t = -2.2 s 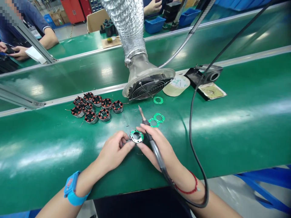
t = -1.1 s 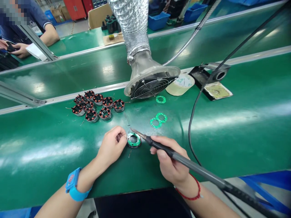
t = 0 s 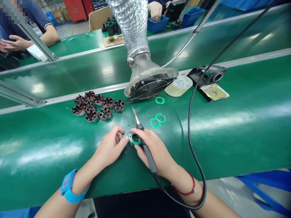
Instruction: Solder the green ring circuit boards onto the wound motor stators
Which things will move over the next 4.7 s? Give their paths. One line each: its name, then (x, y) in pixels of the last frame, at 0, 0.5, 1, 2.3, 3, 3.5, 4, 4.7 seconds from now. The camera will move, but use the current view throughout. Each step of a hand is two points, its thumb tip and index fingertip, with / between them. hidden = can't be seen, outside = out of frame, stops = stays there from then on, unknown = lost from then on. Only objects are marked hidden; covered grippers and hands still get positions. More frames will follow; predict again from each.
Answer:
soldering iron: (147, 153) (147, 158) (152, 161) (147, 149) (143, 149) (146, 157) (146, 153) (148, 153)
wound stator with green ring board: (135, 139) (134, 142) (133, 141) (133, 138) (130, 138) (129, 137) (129, 136) (128, 135)
left hand: (127, 139)/(125, 139) (129, 140)/(129, 143) (126, 140)/(125, 146) (124, 136)/(124, 142) (124, 137)/(122, 142) (122, 137)/(121, 142) (122, 133)/(121, 138) (120, 132)/(119, 138)
right hand: (137, 144)/(131, 129) (135, 151)/(130, 137) (141, 148)/(134, 136) (133, 144)/(136, 128) (134, 144)/(128, 130) (135, 147)/(127, 137) (135, 144)/(130, 131) (136, 141)/(131, 129)

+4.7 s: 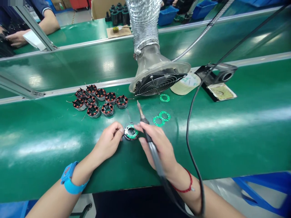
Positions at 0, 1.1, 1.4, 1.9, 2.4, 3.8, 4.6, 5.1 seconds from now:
soldering iron: (154, 151) (176, 156) (177, 156) (141, 141) (144, 147) (177, 155) (147, 144) (147, 144)
left hand: (123, 129)/(122, 135) (122, 126)/(122, 133) (123, 125)/(122, 132) (123, 127)/(123, 131) (122, 133)/(120, 131) (121, 134)/(120, 136) (121, 134)/(121, 136) (125, 141)/(123, 126)
right hand: (141, 139)/(137, 126) (154, 146)/(146, 139) (154, 146)/(147, 138) (130, 136)/(132, 120) (132, 142)/(129, 126) (153, 149)/(148, 141) (134, 141)/(136, 121) (134, 139)/(135, 123)

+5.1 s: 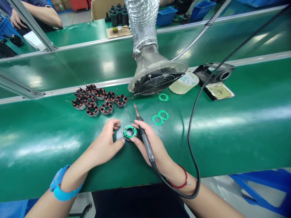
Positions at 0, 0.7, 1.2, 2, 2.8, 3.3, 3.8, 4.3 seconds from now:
soldering iron: (146, 142) (142, 142) (137, 142) (190, 135) (186, 122) (159, 130) (161, 130) (164, 135)
wound stator with green ring board: (130, 133) (143, 136) (150, 143) (124, 92) (93, 73) stops
wound motor stator: (121, 101) (121, 101) (121, 101) (121, 101) (121, 102) (127, 132) (131, 134) (137, 135)
green ring circuit board: (157, 120) (157, 120) (157, 120) (157, 120) (157, 120) (157, 120) (157, 120) (151, 128)
left hand: (124, 139)/(123, 125) (131, 139)/(128, 122) (131, 146)/(119, 129) (124, 111)/(120, 100) (124, 109)/(124, 104) (120, 139)/(122, 119) (131, 141)/(136, 127) (134, 141)/(147, 128)
right hand: (133, 137)/(134, 122) (134, 136)/(132, 124) (133, 138)/(128, 125) (170, 127)/(174, 110) (176, 115)/(176, 107) (156, 128)/(151, 116) (154, 130)/(152, 116) (158, 132)/(153, 120)

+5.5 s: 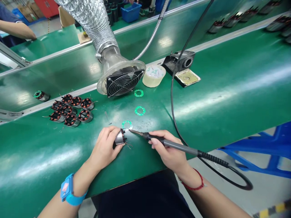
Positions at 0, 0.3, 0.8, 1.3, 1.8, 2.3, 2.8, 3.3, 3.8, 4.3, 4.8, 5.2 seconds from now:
soldering iron: (169, 144) (169, 144) (167, 150) (168, 150) (169, 153) (162, 154) (149, 141) (149, 136) (134, 143) (125, 142) (129, 136) (124, 137)
green ring circuit board: (127, 125) (127, 125) (127, 125) (127, 125) (127, 125) (127, 125) (131, 130) (126, 135) (124, 134) (122, 133) (121, 132) (119, 133)
left hand: (122, 141)/(122, 130) (122, 141)/(122, 130) (121, 141)/(123, 132) (122, 141)/(124, 132) (122, 142)/(124, 132) (122, 142)/(124, 133) (123, 147)/(118, 131) (125, 151)/(124, 134) (126, 150)/(122, 137) (119, 143)/(120, 136) (117, 146)/(120, 129) (119, 144)/(120, 134)
right hand: (152, 138)/(149, 134) (151, 138)/(149, 135) (150, 141)/(148, 140) (150, 142)/(148, 141) (152, 144)/(149, 140) (145, 143)/(138, 132) (133, 134)/(133, 123) (132, 128)/(132, 118) (123, 139)/(119, 124) (119, 139)/(117, 132) (120, 136)/(114, 130) (117, 141)/(114, 130)

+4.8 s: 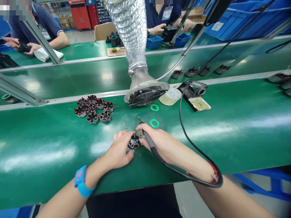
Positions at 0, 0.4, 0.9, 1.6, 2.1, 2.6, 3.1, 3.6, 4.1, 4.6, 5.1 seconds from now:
soldering iron: (150, 142) (143, 142) (147, 140) (149, 146) (148, 148) (151, 149) (158, 149) (155, 152) (155, 150) (158, 150) (144, 145)
green ring circuit board: (140, 137) (137, 138) (140, 138) (140, 141) (139, 139) (139, 140) (138, 141) (136, 143) (136, 143) (136, 142) (133, 139)
left hand: (132, 149)/(138, 135) (134, 148)/(137, 139) (138, 149)/(137, 140) (134, 148)/(137, 138) (131, 145)/(138, 137) (133, 145)/(139, 136) (141, 145)/(143, 133) (139, 147)/(145, 138) (139, 146)/(145, 137) (140, 148)/(138, 129) (127, 138)/(128, 142)
right hand: (141, 140)/(135, 134) (135, 144)/(133, 134) (138, 142)/(135, 129) (139, 145)/(139, 130) (142, 145)/(137, 133) (143, 144)/(139, 131) (147, 146)/(150, 133) (147, 145)/(149, 134) (147, 145)/(148, 134) (147, 146)/(147, 132) (134, 143)/(134, 130)

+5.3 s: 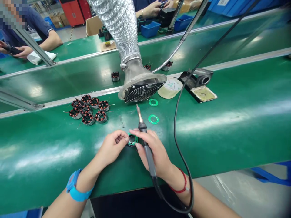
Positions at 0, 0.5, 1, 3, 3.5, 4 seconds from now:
soldering iron: (148, 151) (164, 153) (173, 153) hidden hidden (146, 135)
left hand: (129, 138)/(127, 141) (122, 138)/(123, 141) (122, 138)/(123, 141) (117, 78)/(114, 73) unknown
right hand: (138, 144)/(132, 134) (145, 143)/(143, 132) (153, 148)/(148, 143) unknown

